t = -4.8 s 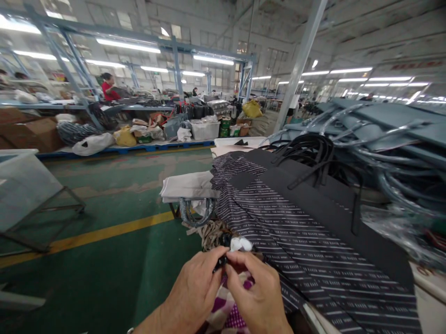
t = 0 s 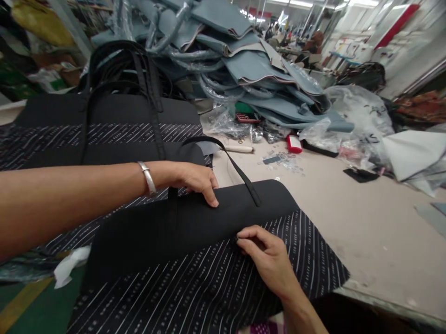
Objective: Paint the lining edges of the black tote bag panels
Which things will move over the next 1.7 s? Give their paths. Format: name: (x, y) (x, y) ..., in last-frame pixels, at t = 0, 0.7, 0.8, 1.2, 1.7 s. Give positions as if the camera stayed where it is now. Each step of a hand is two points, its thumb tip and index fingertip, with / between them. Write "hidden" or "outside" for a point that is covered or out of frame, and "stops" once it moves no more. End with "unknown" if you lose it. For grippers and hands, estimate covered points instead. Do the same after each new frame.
small dark metal fastener: (238, 238) (226, 239) stops
left hand: (216, 209)/(215, 207) (215, 221)/(216, 225) stops
right hand: (241, 240)/(238, 241) (231, 239)/(227, 243) stops

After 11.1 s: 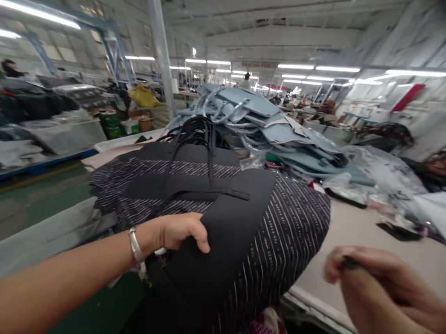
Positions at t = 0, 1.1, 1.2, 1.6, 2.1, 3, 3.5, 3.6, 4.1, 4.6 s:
black tote bag panel with striped lining: (240, 246) (236, 256) (236, 256) (237, 256) (236, 252) (242, 246) (239, 257) (241, 256) (241, 256) (246, 247)
left hand: (202, 253)/(210, 248) (221, 239)/(225, 242) (222, 239)/(225, 241) (224, 239)/(227, 241) (224, 243)/(228, 243) (276, 295)/(280, 286) (202, 314)/(199, 331) (202, 267)/(210, 263) (214, 227)/(211, 229) (243, 239)/(247, 235)

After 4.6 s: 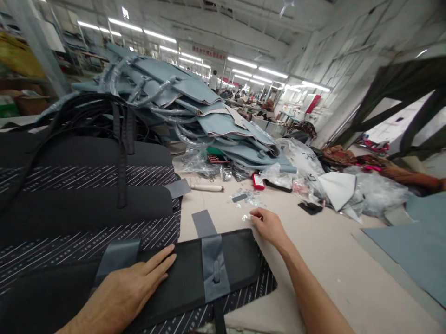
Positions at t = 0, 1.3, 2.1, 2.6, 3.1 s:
black tote bag panel with striped lining: (167, 283) (164, 289) (158, 292) stops
small metal washer: (249, 216) (192, 237) (172, 251) stops
right hand: (253, 217)/(249, 216) (194, 236)/(196, 240) (177, 249)/(173, 255) stops

